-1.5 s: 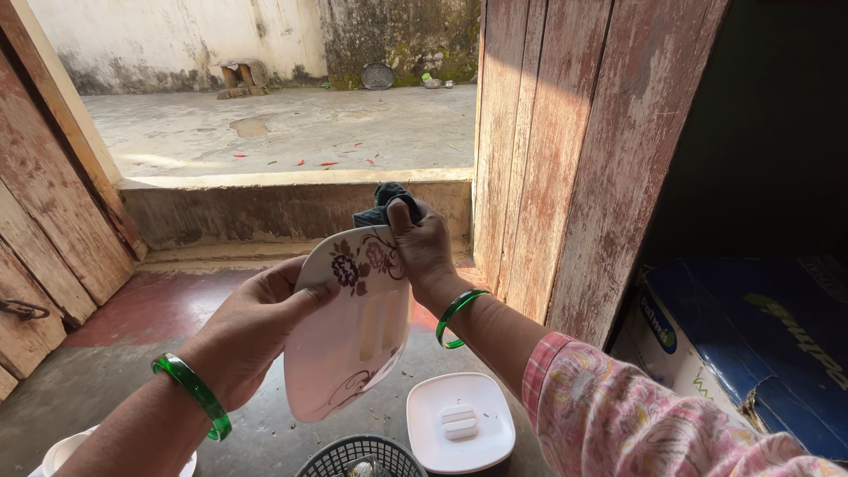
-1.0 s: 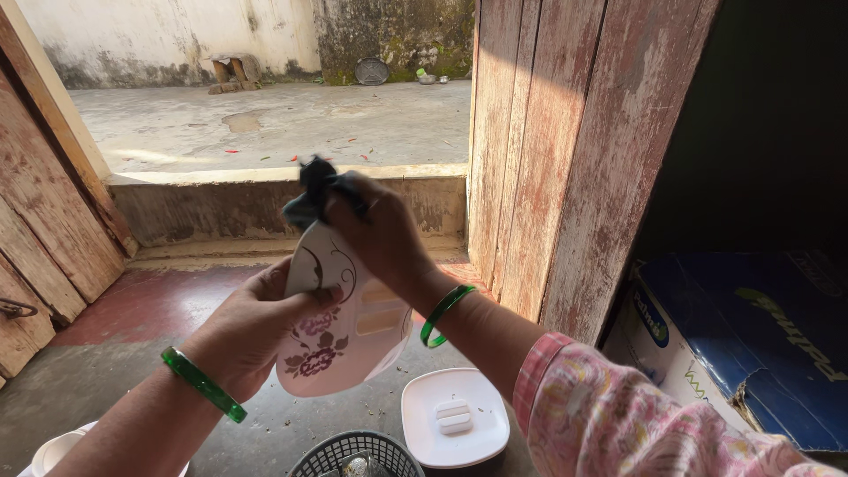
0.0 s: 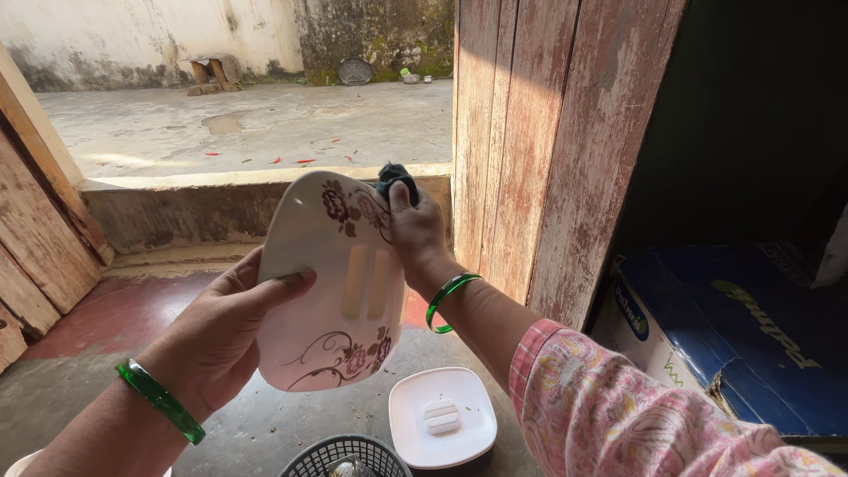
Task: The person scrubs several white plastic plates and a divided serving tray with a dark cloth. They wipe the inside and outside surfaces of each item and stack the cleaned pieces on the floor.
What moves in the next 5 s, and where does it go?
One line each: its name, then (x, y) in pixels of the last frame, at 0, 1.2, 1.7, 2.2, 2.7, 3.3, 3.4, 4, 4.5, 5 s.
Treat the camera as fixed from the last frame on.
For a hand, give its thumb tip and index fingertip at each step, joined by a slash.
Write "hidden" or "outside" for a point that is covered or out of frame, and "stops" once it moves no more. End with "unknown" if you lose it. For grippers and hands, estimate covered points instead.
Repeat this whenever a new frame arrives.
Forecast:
white plastic lid with purple floral pattern: (333, 281) (298, 254) (338, 267) (289, 260) (298, 262) (310, 269) (322, 270) (285, 253) (294, 266) (359, 295)
dark teal cloth: (396, 184) (386, 237) (386, 212) (333, 250) (346, 267) (342, 250) (347, 252) (336, 280) (333, 258) (365, 204)
left hand: (305, 270)/(314, 247) (259, 242)/(262, 219) (308, 247)/(310, 231) (265, 240)/(263, 219) (277, 248)/(274, 226) (296, 254)/(291, 232) (306, 257)/(303, 232) (270, 238)/(258, 216) (270, 248)/(271, 224) (336, 273)/(335, 246)
right hand: (396, 180)/(381, 194) (389, 239)/(378, 249) (393, 236)/(396, 213) (341, 274)/(333, 256) (350, 272)/(347, 267) (345, 283)/(337, 270) (354, 255)/(346, 232) (341, 292)/(343, 271) (345, 271)/(339, 240) (372, 204)/(369, 177)

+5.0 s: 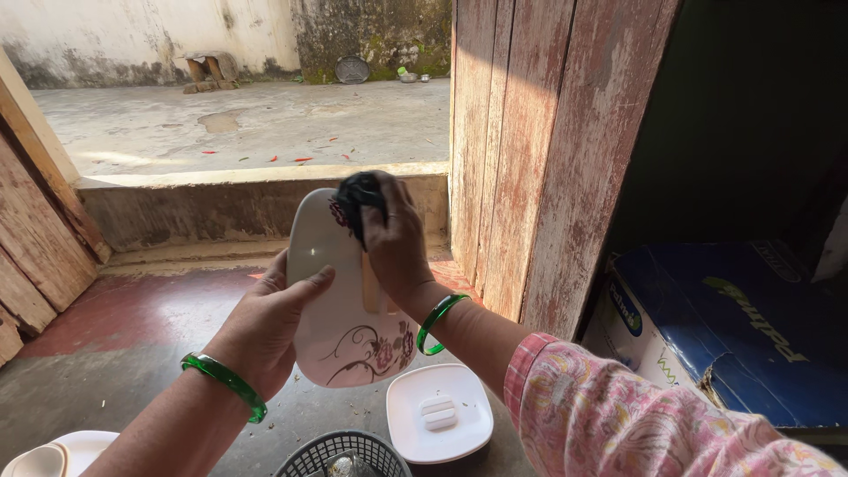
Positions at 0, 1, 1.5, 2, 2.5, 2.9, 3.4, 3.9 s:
white plastic lid with purple floral pattern: (352, 291) (354, 322) (342, 254) (327, 255) (343, 262) (372, 285) (341, 261) (233, 267)
dark teal cloth: (359, 201) (277, 247) (414, 239) (395, 229) (367, 210) (348, 189) (427, 203) (343, 298)
left hand: (330, 269)/(329, 243) (353, 318)/(348, 293) (324, 259)/(320, 220) (313, 263)/(311, 233) (323, 251)/(327, 237) (354, 265)/(359, 246) (286, 229)/(300, 239) (151, 231)/(164, 233)
right hand: (366, 201)/(363, 174) (279, 253)/(279, 222) (411, 228)/(387, 229) (402, 225)/(388, 228) (371, 193)/(361, 172) (354, 180)/(337, 165) (431, 194)/(418, 198) (351, 297)/(332, 291)

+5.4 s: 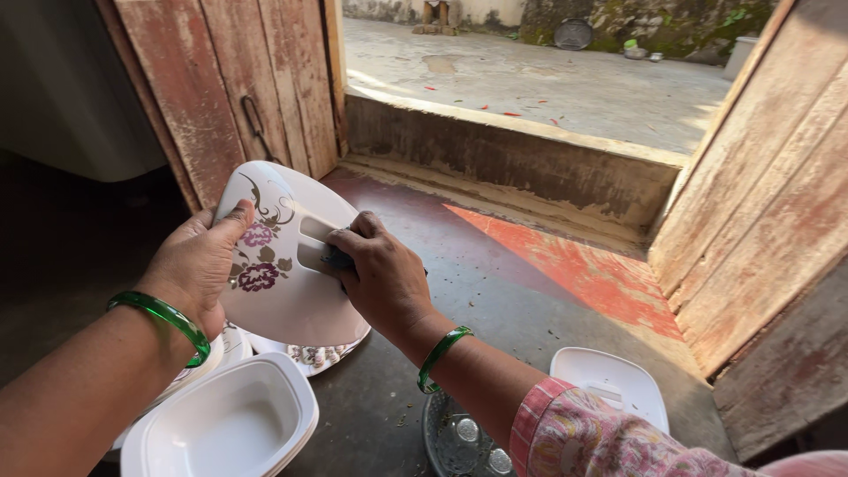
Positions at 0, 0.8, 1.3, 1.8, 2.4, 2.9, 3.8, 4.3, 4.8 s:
white plastic lid with purple floral pattern: (294, 254) (191, 370) (203, 394) (222, 436) (219, 445) (216, 442) (278, 423) hidden hidden
dark teal cloth: (337, 256) (284, 349) (274, 393) (304, 417) (301, 441) (258, 458) (425, 335) (564, 337) (583, 421)
left hand: (247, 203)/(258, 207) (175, 354)/(186, 352) (149, 425)/(157, 413) outside/(170, 469) outside outside/(172, 470) (391, 334)/(403, 330) (525, 338)/(541, 326) (564, 360)/(579, 347)
right hand: (341, 265)/(327, 240) (274, 347)/(275, 321) (270, 397)/(265, 386) (264, 476)/(261, 469) outside (261, 453)/(251, 449) (420, 338)/(409, 317) (562, 329)/(546, 326) (582, 434)/(581, 412)

